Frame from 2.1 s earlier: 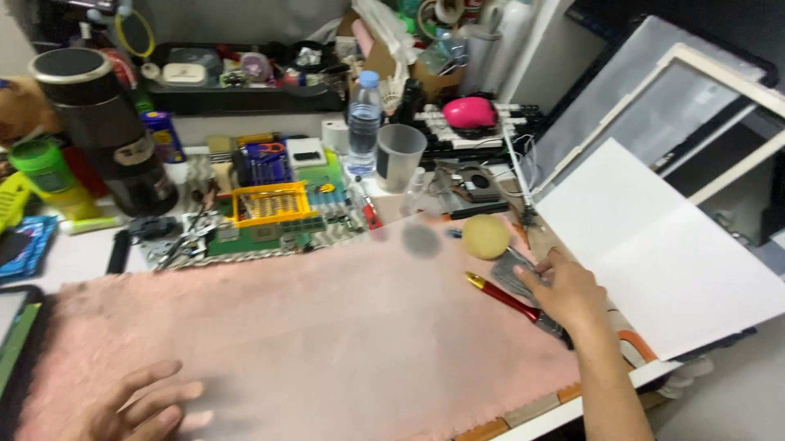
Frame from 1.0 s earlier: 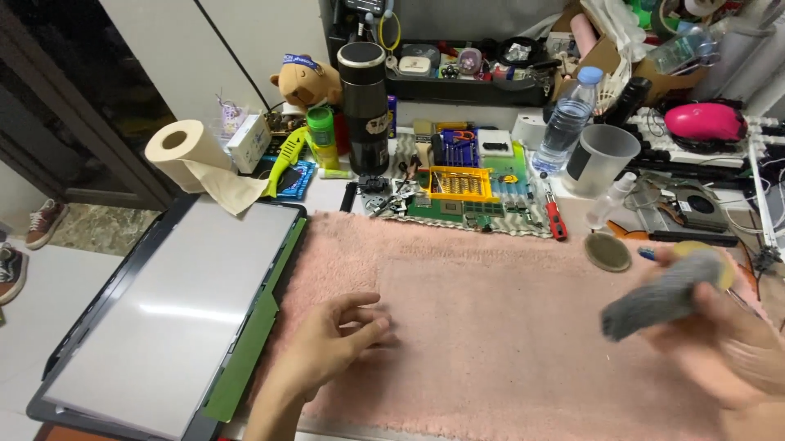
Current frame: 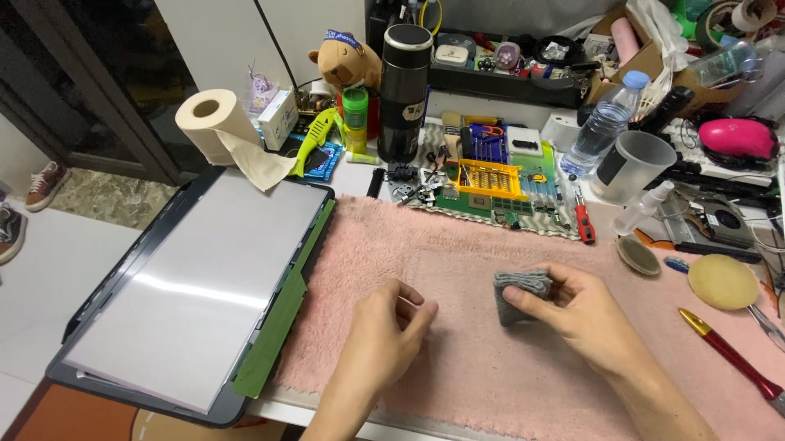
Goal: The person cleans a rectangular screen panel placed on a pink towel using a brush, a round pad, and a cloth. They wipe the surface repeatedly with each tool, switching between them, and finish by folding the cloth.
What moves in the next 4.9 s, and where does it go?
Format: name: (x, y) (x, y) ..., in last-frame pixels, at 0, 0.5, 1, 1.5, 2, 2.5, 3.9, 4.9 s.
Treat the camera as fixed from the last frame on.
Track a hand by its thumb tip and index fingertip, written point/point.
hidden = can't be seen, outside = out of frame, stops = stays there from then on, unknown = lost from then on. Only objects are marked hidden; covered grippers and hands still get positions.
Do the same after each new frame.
grey cleaning cloth: (520, 295) (474, 305) (495, 293) (439, 287) (633, 294) (546, 298) (401, 306) (442, 347)
left hand: (437, 310)/(426, 309) (460, 312)/(433, 264) (441, 312)/(415, 264) (442, 331)/(411, 255) (440, 326)/(426, 266) (428, 313)/(423, 245) (427, 386)/(415, 262) (429, 302)/(434, 302)
right hand: (508, 296)/(508, 285) (489, 379)/(491, 313) (481, 268)/(480, 270) (436, 283)/(445, 271) (627, 276)/(645, 279) (537, 269)/(538, 270) (426, 312)/(409, 290) (438, 330)/(451, 315)

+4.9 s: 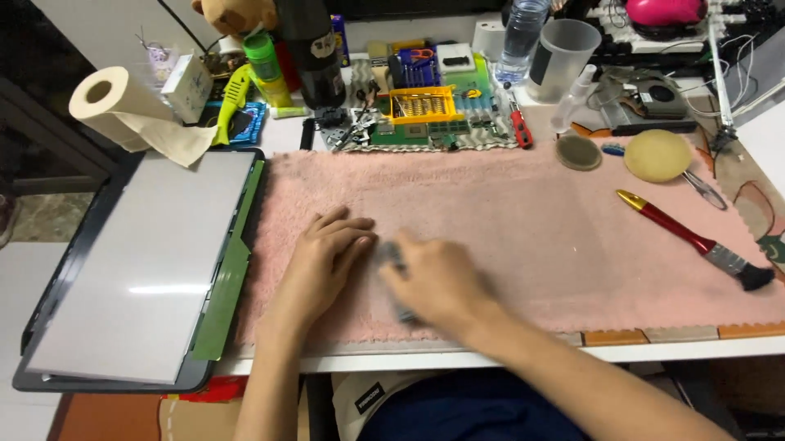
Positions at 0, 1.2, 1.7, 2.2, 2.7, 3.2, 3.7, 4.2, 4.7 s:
grey cleaning cloth: (396, 279) (524, 245) (369, 219) (371, 246) (394, 305) (407, 198) (438, 320) (442, 218) (470, 248)
left hand: (372, 240)/(380, 239) (378, 254)/(370, 240) (373, 264)/(353, 209) (372, 262)/(367, 184) (352, 241)/(372, 198) (383, 253)/(373, 195) (382, 249)/(373, 191) (373, 239)/(387, 214) (398, 231)/(400, 210)
right hand: (388, 264)/(401, 249) (511, 238)/(501, 228) (380, 227)/(349, 210) (381, 252)/(351, 238) (395, 320)/(357, 302) (424, 210)/(382, 190) (436, 330)/(396, 317) (454, 220)/(419, 204) (496, 253)/(442, 239)

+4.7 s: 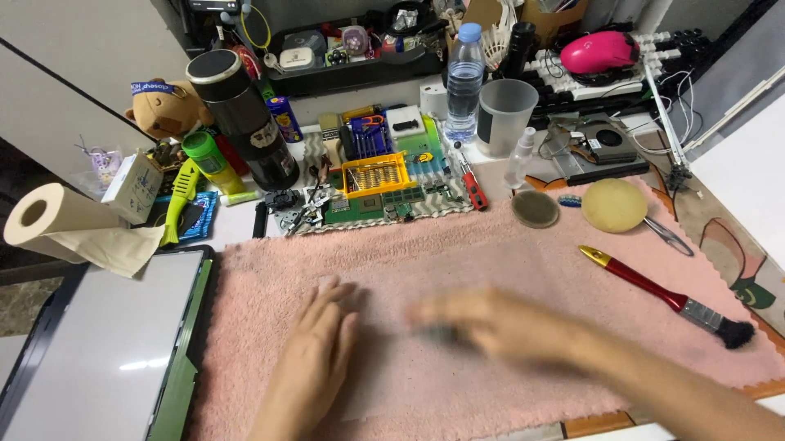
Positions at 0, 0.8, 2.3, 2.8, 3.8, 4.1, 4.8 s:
grey cleaning cloth: (437, 330) (490, 304) (603, 383) outside outside (546, 440) (607, 416)
translucent rectangular screen sheet: (448, 328) (448, 328) (448, 328) (446, 328) (466, 298) (474, 291) (462, 298)
left hand: (358, 321)/(361, 293) (400, 344)/(400, 325) (283, 331)/(289, 330) (306, 330)/(302, 304) (310, 338)/(314, 300) stops
right hand: (467, 330)/(406, 325) (508, 305)/(455, 295) (636, 407)/(582, 364) outside/(499, 427) outside/(498, 424) unknown

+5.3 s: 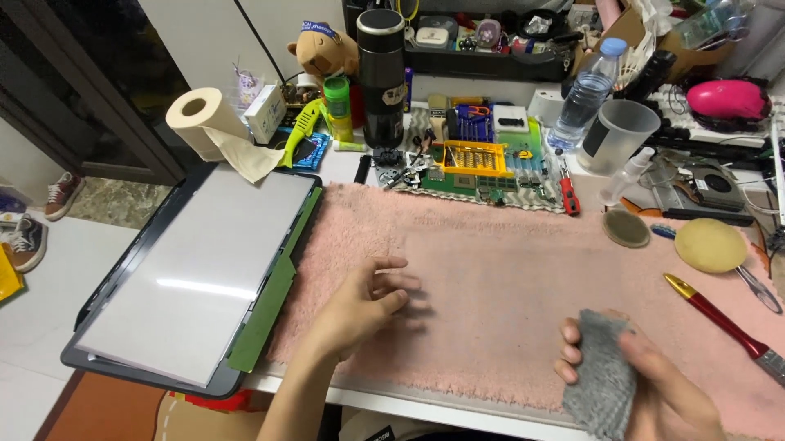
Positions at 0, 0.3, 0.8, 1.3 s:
grey cleaning cloth: (602, 374) (542, 325) (482, 315) (485, 310)
left hand: (402, 293)/(406, 268) (436, 297)/(428, 283) (474, 305)/(473, 303) (473, 300)/(472, 290)
right hand: (628, 334)/(584, 319) (544, 298)/(542, 285) (499, 300)/(495, 284) (491, 314)/(486, 287)

